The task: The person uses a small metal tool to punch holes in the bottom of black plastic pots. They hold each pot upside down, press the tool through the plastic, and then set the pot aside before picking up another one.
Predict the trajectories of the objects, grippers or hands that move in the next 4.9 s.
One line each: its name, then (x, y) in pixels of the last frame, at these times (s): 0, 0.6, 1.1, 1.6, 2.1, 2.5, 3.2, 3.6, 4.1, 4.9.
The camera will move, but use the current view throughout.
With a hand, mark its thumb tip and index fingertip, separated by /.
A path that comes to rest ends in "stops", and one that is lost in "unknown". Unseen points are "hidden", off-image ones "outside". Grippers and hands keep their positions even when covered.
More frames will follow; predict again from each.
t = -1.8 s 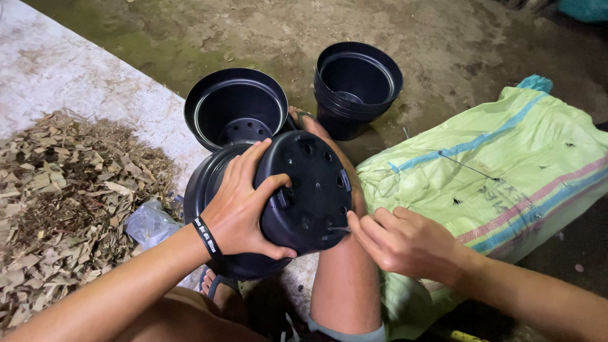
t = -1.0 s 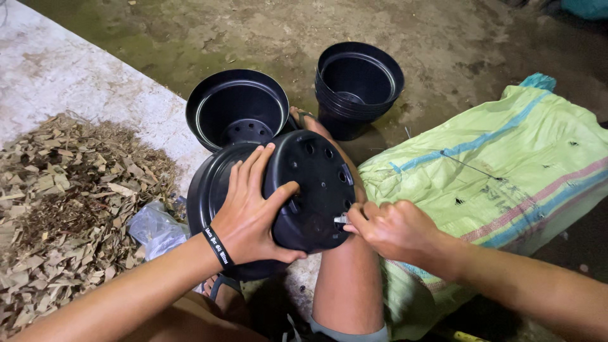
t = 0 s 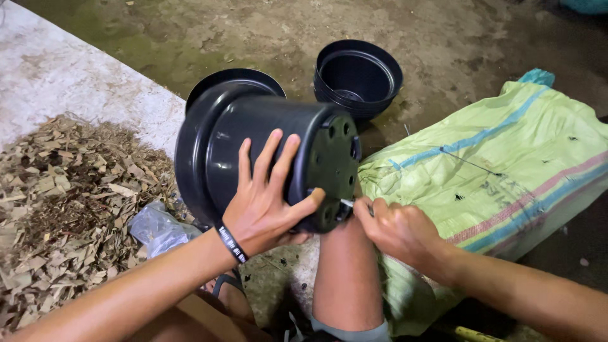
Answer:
black plastic pot: (266, 160) (275, 161) (273, 164) (275, 163) (274, 169) (273, 170) (275, 174) (284, 170) (295, 171) (286, 194)
small metal knife: (351, 204) (351, 213) (352, 210) (360, 227) (353, 214) (348, 225) (361, 210) (378, 163) (382, 147) (363, 141)
left hand: (303, 239)/(320, 193) (306, 236)/(324, 201) (305, 239)/(323, 200) (305, 240)/(319, 205) (309, 243)/(315, 199) (305, 246)/(317, 205) (297, 238)/(290, 174) (308, 224)/(277, 159) (277, 227)/(279, 159) (267, 255)/(279, 183)
right hand: (381, 218)/(373, 204) (352, 210)/(360, 226) (373, 224)/(362, 207) (360, 219)/(359, 233) (360, 225)/(363, 215) (355, 230)/(365, 228) (368, 216)/(373, 212) (358, 176)/(354, 161) (360, 160)/(370, 161) (349, 157)/(343, 141)

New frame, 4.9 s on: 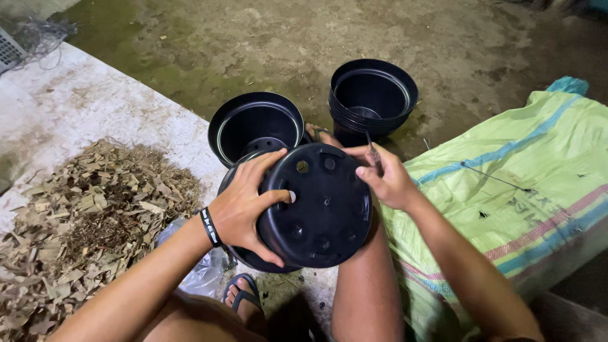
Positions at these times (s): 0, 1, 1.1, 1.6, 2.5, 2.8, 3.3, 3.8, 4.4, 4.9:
black plastic pot: (298, 206) (286, 205) (285, 206) (280, 202) (283, 192) (285, 189) (284, 186) (286, 189) (284, 189) (284, 194)
small metal knife: (373, 155) (373, 225) (374, 226) (363, 226) (362, 224) (367, 228) (371, 225) (371, 227) (366, 233) (363, 234)
left hand: (280, 263)/(290, 195) (286, 264)/(288, 196) (287, 265)/(289, 196) (292, 270)/(296, 205) (303, 265)/(313, 225) (300, 264)/(317, 230) (301, 263)/(319, 232) (301, 263)/(313, 224) (300, 267)/(313, 233) (303, 270)/(313, 232)
right hand: (359, 170)/(353, 156) (401, 238)/(383, 220) (402, 240)/(384, 221) (394, 245)/(374, 214) (390, 240)/(376, 216) (374, 227)/(372, 236) (385, 236)/(395, 238) (380, 230)/(383, 235) (370, 239)/(372, 240) (368, 240)/(381, 239)

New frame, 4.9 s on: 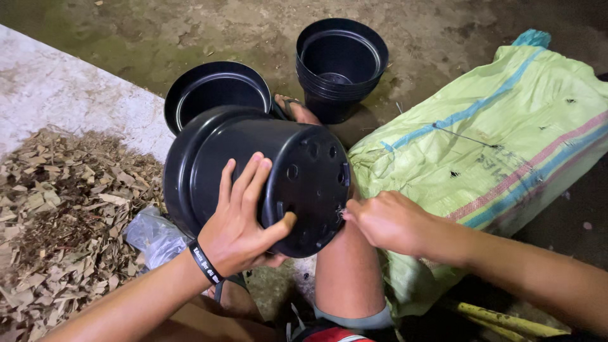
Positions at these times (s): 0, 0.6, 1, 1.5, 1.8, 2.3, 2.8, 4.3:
small metal knife: (343, 213) (351, 206) (343, 201) (336, 196) (338, 193) (339, 192) (347, 203) (318, 212)
left hand: (284, 258)/(291, 218) (280, 254)/(286, 198) (276, 261)/(281, 189) (271, 252)/(275, 190) (270, 254)/(282, 193) (278, 254)/(280, 188) (280, 254)/(290, 207) (270, 253)/(268, 189)
right hand: (348, 219)/(361, 216) (357, 216)/(358, 211) (373, 214)/(354, 193) (356, 201)/(343, 185) (342, 199)/(352, 199) (364, 208)/(351, 185) (347, 199)/(353, 213) (347, 212)/(323, 199)

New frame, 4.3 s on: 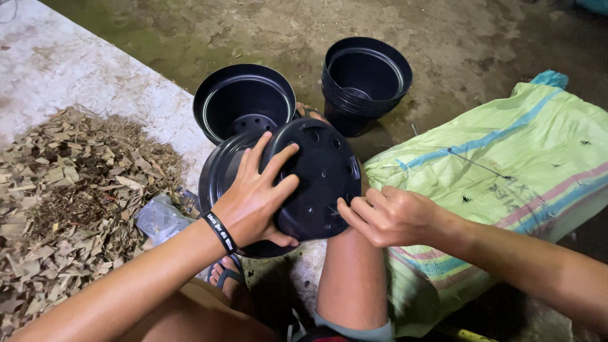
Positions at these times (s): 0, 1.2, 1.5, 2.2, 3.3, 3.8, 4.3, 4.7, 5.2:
black plastic pot: (282, 185) (277, 188) (275, 178) (272, 175) (275, 169) (276, 171) (279, 171) (277, 172) (281, 176)
small metal knife: (337, 211) (345, 202) (350, 206) (349, 207) (352, 219) (350, 221) (350, 223) (357, 218) (371, 210)
left hand: (287, 245)/(293, 183) (298, 239)/(298, 177) (302, 241)/(316, 190) (303, 241)/(313, 198) (310, 221)/(308, 202) (316, 216)/(313, 205) (315, 216)/(312, 203) (311, 218)/(310, 203) (291, 241)/(294, 186)
right hand: (365, 213)/(344, 199) (379, 203)/(364, 185) (357, 211)/(371, 214) (374, 223)/(369, 211) (356, 216)/(359, 233) (356, 229)/(360, 233) (370, 234)/(367, 222) (358, 213)/(360, 231) (380, 218)/(383, 218)

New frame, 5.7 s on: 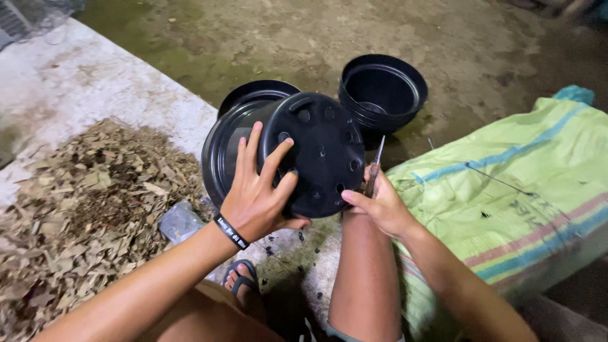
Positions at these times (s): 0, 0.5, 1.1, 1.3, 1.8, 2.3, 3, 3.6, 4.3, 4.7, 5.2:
black plastic pot: (285, 159) (297, 155) (294, 189) (284, 193) (283, 193) (282, 194) (284, 195) (282, 198) (282, 192) (283, 188) (284, 185)
small metal knife: (375, 166) (383, 153) (377, 159) (381, 182) (372, 220) (372, 217) (371, 216) (360, 213) stops
left hand: (302, 228)/(290, 179) (284, 213)/(279, 151) (275, 248)/(287, 171) (277, 250)/(295, 179) (278, 250)/(295, 175) (277, 250)/(295, 176) (280, 247)/(297, 173) (284, 247)/(299, 175) (287, 251)/(308, 187) (284, 257)/(313, 200) (288, 258)/(317, 216)
right hand: (346, 193)/(353, 174) (356, 179)/(373, 162) (355, 182)/(359, 160) (378, 192)/(387, 189) (382, 229)/(388, 220) (380, 224)/(386, 218) (391, 238)/(377, 218) (393, 231)/(368, 205) (394, 235)/(370, 204) (377, 225)/(378, 224) (370, 226)/(379, 223)

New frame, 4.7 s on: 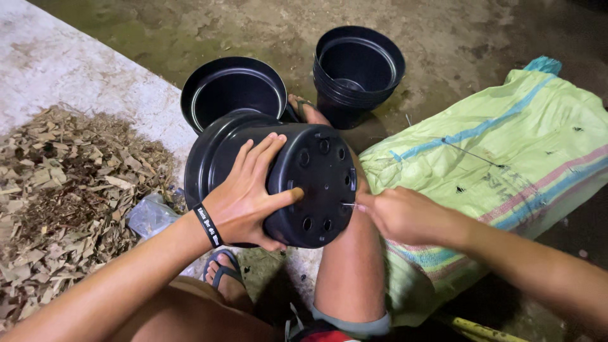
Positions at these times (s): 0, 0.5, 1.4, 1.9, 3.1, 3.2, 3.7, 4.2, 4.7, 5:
small metal knife: (351, 204) (351, 203) (349, 216) (354, 213) (351, 211) (353, 211) (354, 204) (350, 203) (354, 198) (377, 211)
left hand: (274, 250)/(302, 190) (278, 251)/(307, 207) (274, 248)/(304, 215) (278, 246)/(303, 208) (284, 251)/(305, 199) (283, 253)/(305, 199) (279, 249)/(304, 196) (282, 250)/(298, 185) (284, 249)/(300, 189) (271, 242)/(279, 174)
right hand: (367, 211)/(367, 209) (359, 212)/(367, 208) (353, 215)/(365, 235) (357, 213)/(366, 223) (372, 220)/(372, 213) (362, 217)/(366, 211) (358, 204)/(357, 221) (356, 212)/(363, 203) (360, 197)/(367, 219) (378, 224)/(389, 221)

